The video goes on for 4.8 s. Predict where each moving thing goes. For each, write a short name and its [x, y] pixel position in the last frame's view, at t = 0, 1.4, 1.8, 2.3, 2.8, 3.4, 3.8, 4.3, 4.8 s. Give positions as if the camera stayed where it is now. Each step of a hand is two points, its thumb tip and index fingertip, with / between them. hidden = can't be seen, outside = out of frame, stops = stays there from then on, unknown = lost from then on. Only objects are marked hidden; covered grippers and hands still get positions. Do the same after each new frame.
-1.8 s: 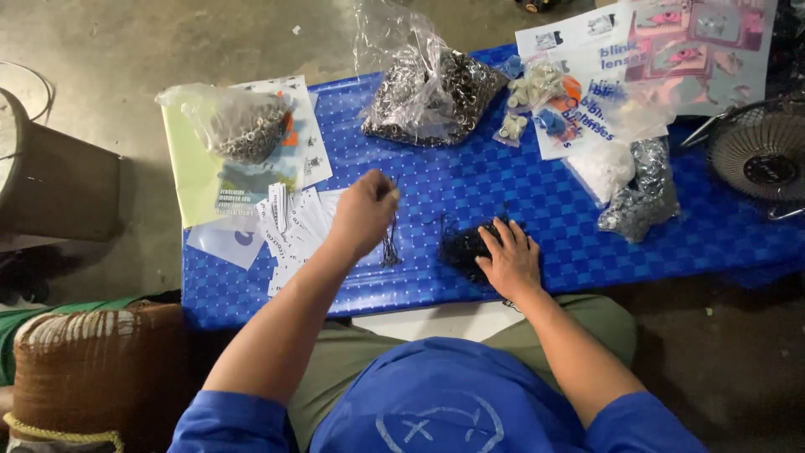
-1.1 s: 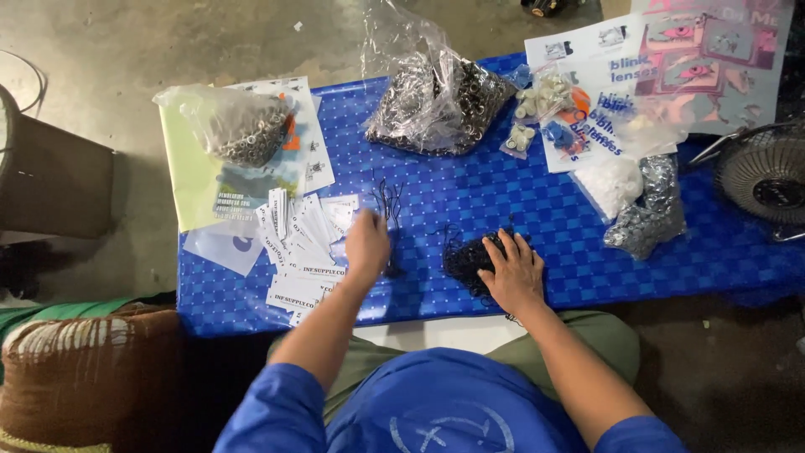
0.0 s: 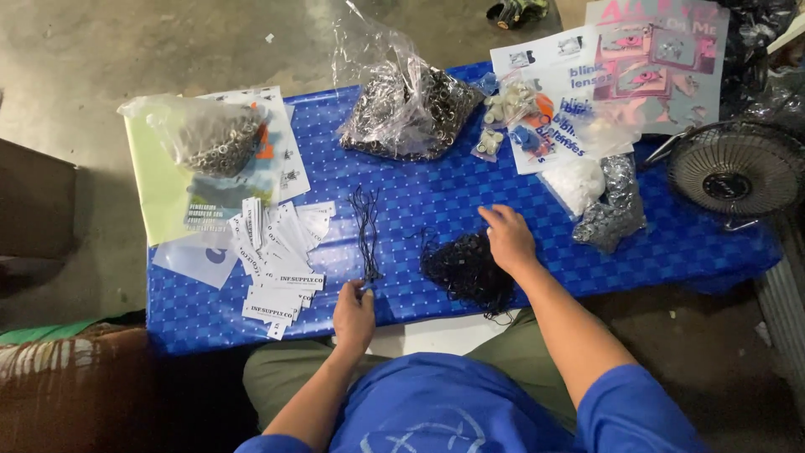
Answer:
black tag string: hidden [456, 271] [444, 267] [423, 252] [375, 251] [365, 212] [364, 232] hidden hidden
left hand: [369, 295]/[362, 286] [456, 272]/[465, 268] [440, 275]/[445, 260] [403, 258]/[406, 259] [374, 241]/[381, 231] [367, 228]/[364, 217] [361, 267]/[365, 263] [360, 284]/[358, 268] [369, 303]/[363, 284]
right hand: [491, 228]/[481, 210] [459, 294]/[452, 287] [469, 288]/[480, 255] [470, 287]/[481, 255] [469, 286]/[480, 253] [467, 285]/[482, 252] [467, 286]/[480, 251] [467, 284]/[481, 251] [468, 266]/[467, 255]

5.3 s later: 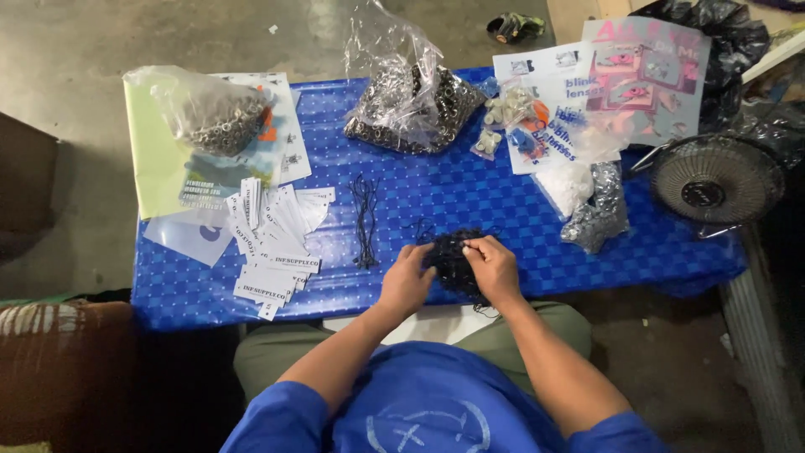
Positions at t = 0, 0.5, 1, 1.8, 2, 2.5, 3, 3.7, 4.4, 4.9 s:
tangled pile of black strings: [454, 259] [454, 259] [454, 259] [454, 259] [454, 259] [454, 259] [457, 258] [461, 259] [445, 231] [454, 229]
black tag string: hidden [456, 249] [454, 234] [367, 172] [365, 193] [364, 217] hidden hidden hidden hidden
left hand: [433, 272]/[432, 248] [460, 256]/[462, 252] [453, 223]/[453, 224] [368, 150]/[363, 147] [371, 195]/[366, 195] [370, 260]/[368, 257] [346, 288]/[346, 264] [396, 293]/[403, 277] [393, 300]/[398, 282] [394, 301]/[398, 281]
right hand: [465, 249]/[465, 247] [458, 252]/[459, 251] [461, 270]/[462, 249] [461, 271]/[462, 248] [462, 268]/[463, 250] [461, 270]/[462, 247] [487, 259]/[489, 241] [488, 291]/[501, 255] [474, 221]/[473, 207] [495, 240]/[505, 226]

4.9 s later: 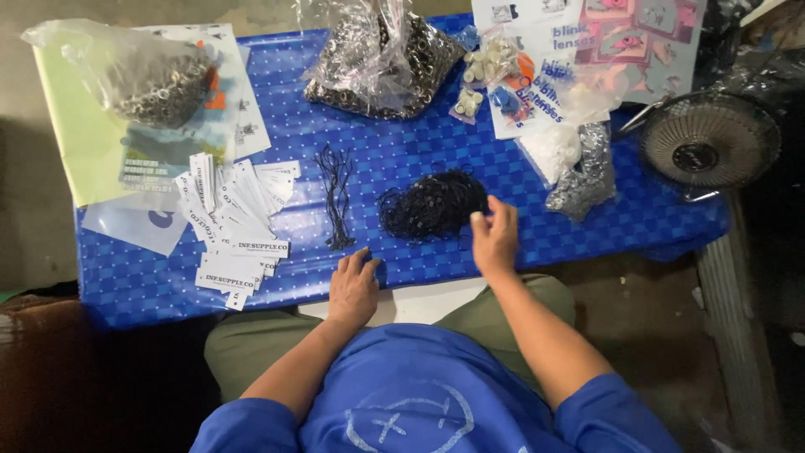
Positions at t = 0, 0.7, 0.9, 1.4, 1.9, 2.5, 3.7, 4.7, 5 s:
tangled pile of black strings: [434, 205] [452, 228] [448, 225] [451, 227] [447, 223] [454, 221] stops
black tag string: hidden hidden hidden hidden hidden hidden [468, 215] [341, 152] [336, 182]
left hand: [373, 283]/[377, 262] [373, 283]/[375, 263] [372, 284]/[375, 263] [416, 240]/[413, 233] [423, 246]/[423, 246] [414, 248]/[414, 246] [463, 215]/[465, 206] [334, 132]/[335, 135] [337, 212]/[336, 212]
right hand: [478, 215]/[489, 201] [471, 227]/[471, 222] [470, 231]/[474, 226] [475, 232]/[480, 224] [472, 227]/[477, 219] [473, 247]/[491, 223] [459, 252]/[477, 223] stops

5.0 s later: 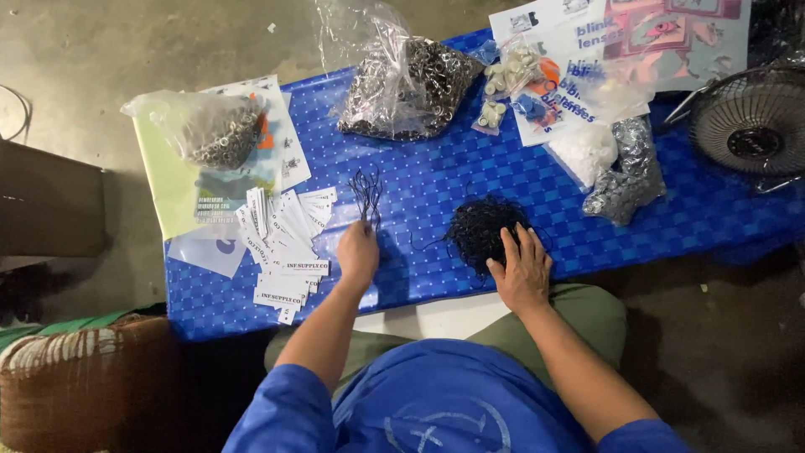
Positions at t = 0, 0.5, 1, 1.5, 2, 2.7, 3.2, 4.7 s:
tangled pile of black strings: [485, 233] [485, 233] [477, 240] [484, 247] [482, 250] [486, 251] [484, 239] [477, 239]
left hand: [369, 232]/[369, 232] [378, 257]/[370, 255] [458, 268]/[452, 228] [466, 241]/[466, 236] [471, 247]/[475, 245] [463, 245]/[468, 243] [475, 250]/[471, 233] [471, 227]/[482, 229]
right hand: [490, 260]/[505, 231] [489, 258]/[506, 229] [496, 247]/[495, 228] [504, 240]/[502, 231] [489, 242]/[488, 226] [511, 231]/[512, 227] [519, 228]/[515, 226] [484, 249]/[485, 244]

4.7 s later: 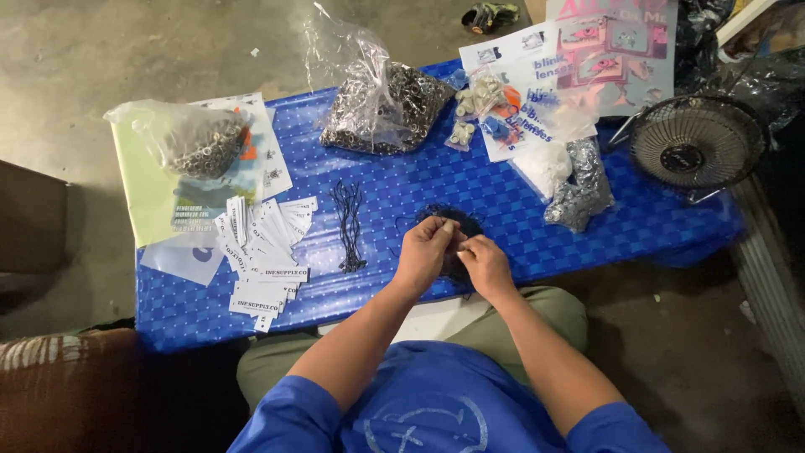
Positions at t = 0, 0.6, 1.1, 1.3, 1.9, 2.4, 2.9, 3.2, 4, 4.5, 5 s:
black tag string: hidden hidden hidden hidden [436, 264] [437, 263] [435, 262] [436, 265] [334, 188] [347, 212] [350, 224]
left hand: [448, 225]/[458, 227] [434, 239]/[426, 224] [442, 279]/[438, 276] [436, 276]/[439, 273] [434, 268]/[431, 267] [429, 262]/[428, 253] [429, 260]/[427, 253] [430, 267]/[430, 261] [327, 165]/[325, 160] [348, 244]/[347, 241] [355, 261]/[350, 260]
right hand: [459, 252]/[461, 248] [480, 230]/[472, 233] [481, 237]/[482, 229] [469, 254]/[466, 249] [466, 267]/[466, 261] [467, 269]/[468, 261] [464, 271]/[466, 260] [458, 263]/[459, 246] [449, 268]/[455, 240] stops

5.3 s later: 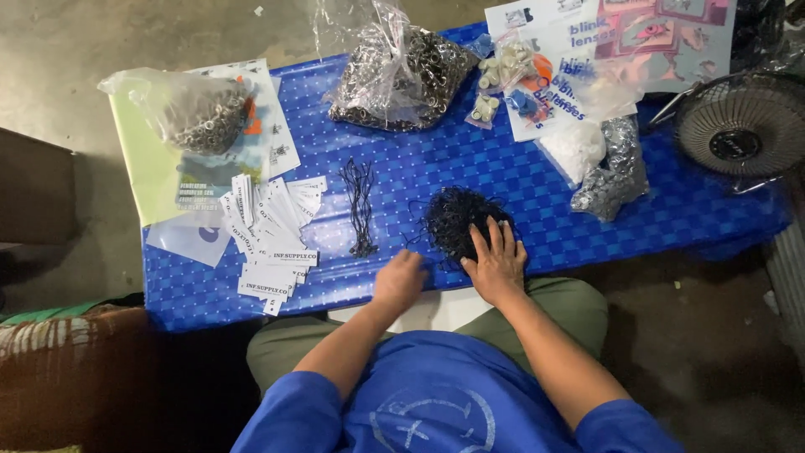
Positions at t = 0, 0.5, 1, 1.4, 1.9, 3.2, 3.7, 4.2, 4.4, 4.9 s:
black tag string: hidden hidden [456, 226] [461, 211] [396, 198] [362, 207] hidden hidden hidden hidden
black tag string: hidden hidden hidden hidden hidden hidden hidden [424, 237] [428, 236] [440, 222]
left hand: [424, 275]/[419, 265] [433, 260]/[427, 261] [456, 231]/[456, 224] [454, 209]/[455, 203] [386, 187]/[386, 178] [372, 254]/[363, 246] [433, 248]/[430, 243] [420, 250]/[415, 251] [422, 246]/[421, 249] [435, 214]/[434, 218]
right hand: [464, 257]/[473, 228] [463, 257]/[471, 226] [447, 257]/[464, 215] [464, 214]/[463, 212] [471, 238]/[481, 215] [468, 245]/[479, 217] stops

